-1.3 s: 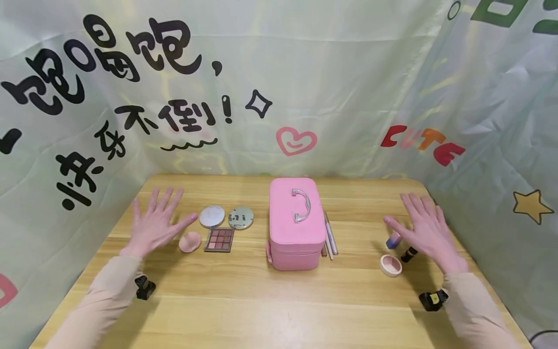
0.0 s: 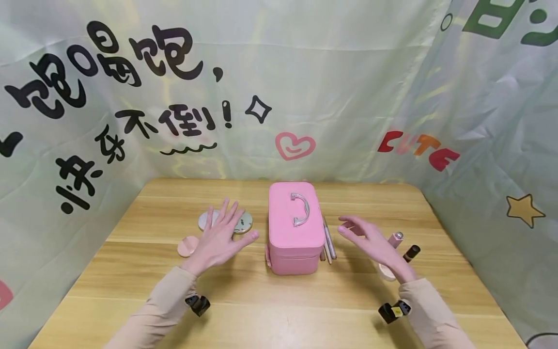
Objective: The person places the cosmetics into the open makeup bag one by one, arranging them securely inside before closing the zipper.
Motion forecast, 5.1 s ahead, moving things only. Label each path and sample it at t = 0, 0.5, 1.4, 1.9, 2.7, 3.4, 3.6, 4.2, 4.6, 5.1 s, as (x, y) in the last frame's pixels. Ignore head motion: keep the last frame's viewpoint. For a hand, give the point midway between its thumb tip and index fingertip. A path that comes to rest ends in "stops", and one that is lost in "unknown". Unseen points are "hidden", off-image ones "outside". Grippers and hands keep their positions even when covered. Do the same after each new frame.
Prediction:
left hand: (254, 221) (267, 228) (273, 227) (271, 222) (273, 222) (276, 216) (275, 213) (281, 210) (285, 210) (287, 209)
right hand: (345, 225) (328, 232) (322, 230) (318, 225) (319, 226) (323, 225) (323, 224) (309, 227) (296, 225) (294, 223)

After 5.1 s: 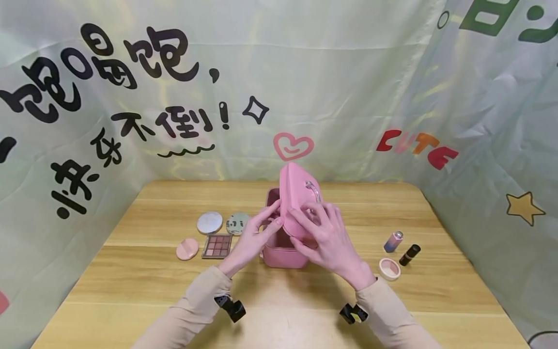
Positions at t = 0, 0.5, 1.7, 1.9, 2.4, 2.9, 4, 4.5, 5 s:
pink makeup bag with silver handle: (292, 221) (293, 221) (299, 221) (303, 221) (309, 221) stops
left hand: (286, 210) (283, 214) (269, 226) (269, 227) (270, 228) (270, 228) (264, 229) (255, 238) (234, 245)
right hand: (293, 225) (299, 222) (332, 214) (343, 214) (360, 214) (362, 211) stops

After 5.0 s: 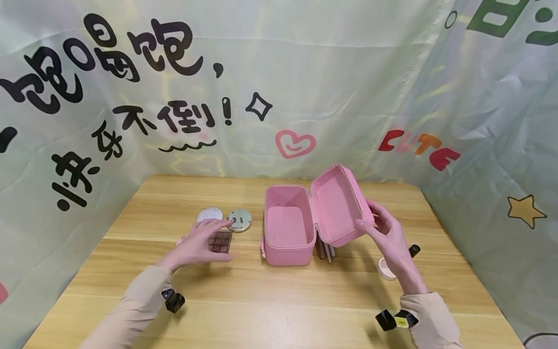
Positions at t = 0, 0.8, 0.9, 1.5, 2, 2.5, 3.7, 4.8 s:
square eyeshadow palette: (219, 242) (219, 242) (219, 242) (218, 243) (219, 244) (225, 232) (260, 208) (287, 194)
left hand: (235, 241) (224, 245) (224, 246) (224, 245) (225, 244) (231, 234) (265, 209) (291, 198)

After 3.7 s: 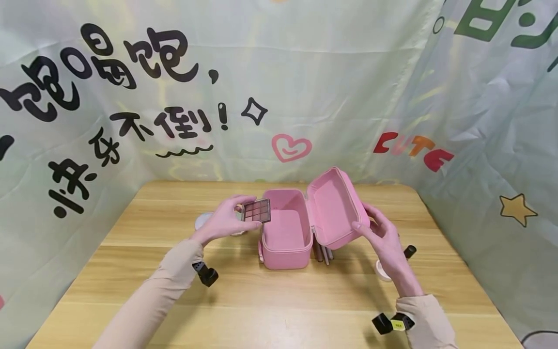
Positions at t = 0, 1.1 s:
square eyeshadow palette: (256, 211) (282, 197)
left hand: (262, 212) (288, 201)

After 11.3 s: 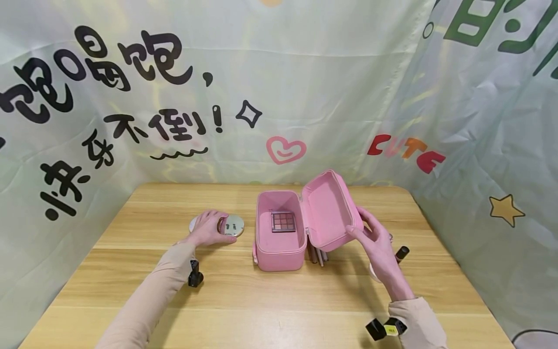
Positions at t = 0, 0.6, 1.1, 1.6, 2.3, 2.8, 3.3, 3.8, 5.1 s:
round mirrored silver compact: (231, 226) (230, 226) (230, 221) (234, 216) (240, 200) (248, 195) (257, 193) (267, 191) (286, 202)
left hand: (234, 228) (233, 227) (234, 223) (238, 219) (243, 203) (253, 197) (262, 196) (273, 193) (290, 206)

